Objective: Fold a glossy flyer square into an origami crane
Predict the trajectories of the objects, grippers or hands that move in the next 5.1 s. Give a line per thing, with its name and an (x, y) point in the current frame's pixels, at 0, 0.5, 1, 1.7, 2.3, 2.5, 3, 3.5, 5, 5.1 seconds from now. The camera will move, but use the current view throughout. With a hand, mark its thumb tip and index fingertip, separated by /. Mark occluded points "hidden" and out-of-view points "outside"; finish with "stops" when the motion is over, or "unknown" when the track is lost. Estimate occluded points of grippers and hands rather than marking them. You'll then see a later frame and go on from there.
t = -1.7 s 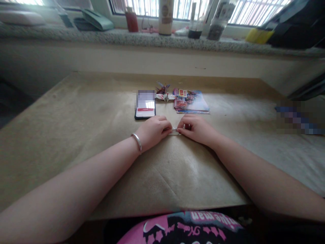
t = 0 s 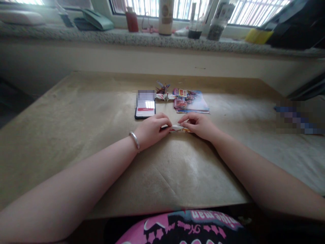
folded glossy flyer paper: (177, 128) (173, 129) (173, 129) (173, 130) (178, 130) (178, 131) (176, 135) stops
left hand: (171, 128)/(170, 129) (169, 128)/(168, 130) (169, 129)/(167, 131) (171, 130)/(170, 131) (173, 134)/(174, 134) (173, 134)/(175, 135) (173, 135)/(176, 135) (172, 135)/(176, 132) (171, 135)/(180, 132) (172, 136)/(179, 133)
right hand: (180, 125)/(179, 126) (178, 127)/(177, 128) (177, 129)/(178, 130) (176, 129)/(177, 130) (184, 131)/(183, 133) (183, 130)/(183, 132) (181, 130)/(180, 132) (180, 128)/(177, 127) (182, 125)/(176, 123) (182, 126)/(177, 124)

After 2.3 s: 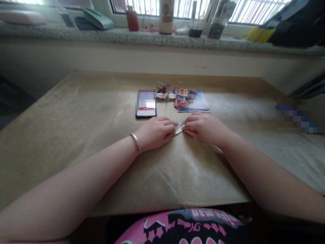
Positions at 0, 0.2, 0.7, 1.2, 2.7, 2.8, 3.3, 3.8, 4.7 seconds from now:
right hand: (185, 130)/(184, 132) (184, 129)/(184, 131) (182, 129)/(181, 131) (181, 128)/(178, 126) (183, 124)/(177, 122) (183, 125)/(178, 124) (182, 133)/(181, 132) (180, 132)/(178, 131) (179, 133)/(178, 133)

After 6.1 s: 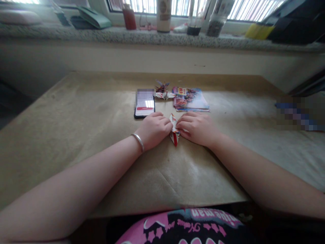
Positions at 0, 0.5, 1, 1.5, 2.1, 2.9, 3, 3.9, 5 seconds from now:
left hand: (171, 127)/(167, 130) (172, 129)/(168, 128) (173, 127)/(170, 129) (170, 127)/(169, 128) (171, 126)/(167, 127) (171, 129)/(171, 130) (172, 129)/(172, 129) (171, 130)/(177, 129) (169, 132)/(175, 132)
right hand: (178, 130)/(178, 130) (178, 128)/(178, 129) (175, 129)/(175, 128) (177, 125)/(177, 128) (177, 124)/(180, 127) (177, 124)/(180, 127) (177, 123)/(180, 127) (180, 125)/(177, 124) (179, 127)/(180, 122)

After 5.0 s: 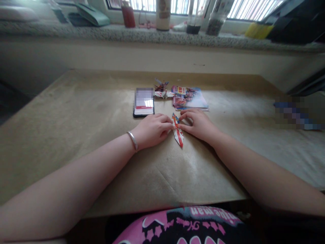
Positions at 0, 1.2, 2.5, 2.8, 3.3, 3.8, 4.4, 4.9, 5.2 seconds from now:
folded glossy flyer paper: (177, 131) (177, 134) (180, 132) (178, 132) (174, 132) (173, 132) (174, 128) (174, 125) (175, 125)
left hand: (168, 131)/(173, 131) (171, 129)/(169, 124) (170, 129)/(171, 131) (169, 129)/(171, 129) (170, 128)/(171, 126) (170, 130)/(168, 131) (168, 132)/(169, 132) (172, 129)/(167, 130) (170, 128)/(167, 129)
right hand: (177, 126)/(179, 121) (175, 129)/(175, 129) (180, 125)/(176, 127) (182, 127)/(176, 130) (178, 129)/(176, 129) (179, 132)/(177, 131) (180, 130)/(179, 133) (179, 129)/(178, 129) (179, 128)/(179, 129)

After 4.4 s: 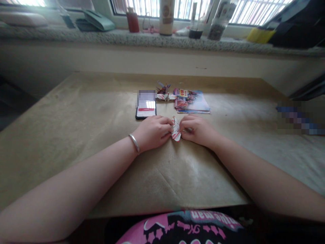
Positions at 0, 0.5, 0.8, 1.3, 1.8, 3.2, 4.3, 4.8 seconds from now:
folded glossy flyer paper: (176, 131) (176, 127) stops
left hand: (171, 135)/(171, 134) (174, 131)/(170, 132) (173, 131)/(169, 132) (172, 129)/(171, 129) (173, 127)/(169, 129) (174, 127)/(172, 127) (173, 129)/(172, 129) (170, 127)/(172, 128)
right hand: (182, 132)/(181, 135) (181, 131)/(180, 132) (181, 131)/(181, 132) (180, 132)/(185, 134) (177, 128)/(183, 131) (177, 126)/(182, 128) stops

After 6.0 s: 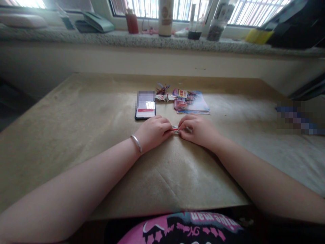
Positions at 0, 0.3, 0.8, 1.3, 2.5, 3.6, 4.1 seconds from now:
right hand: (180, 132)/(180, 134) (181, 129)/(181, 132) (180, 129)/(178, 126) (180, 131)/(180, 131) (179, 130)/(180, 131) (178, 130)/(178, 130) (178, 131)/(177, 133)

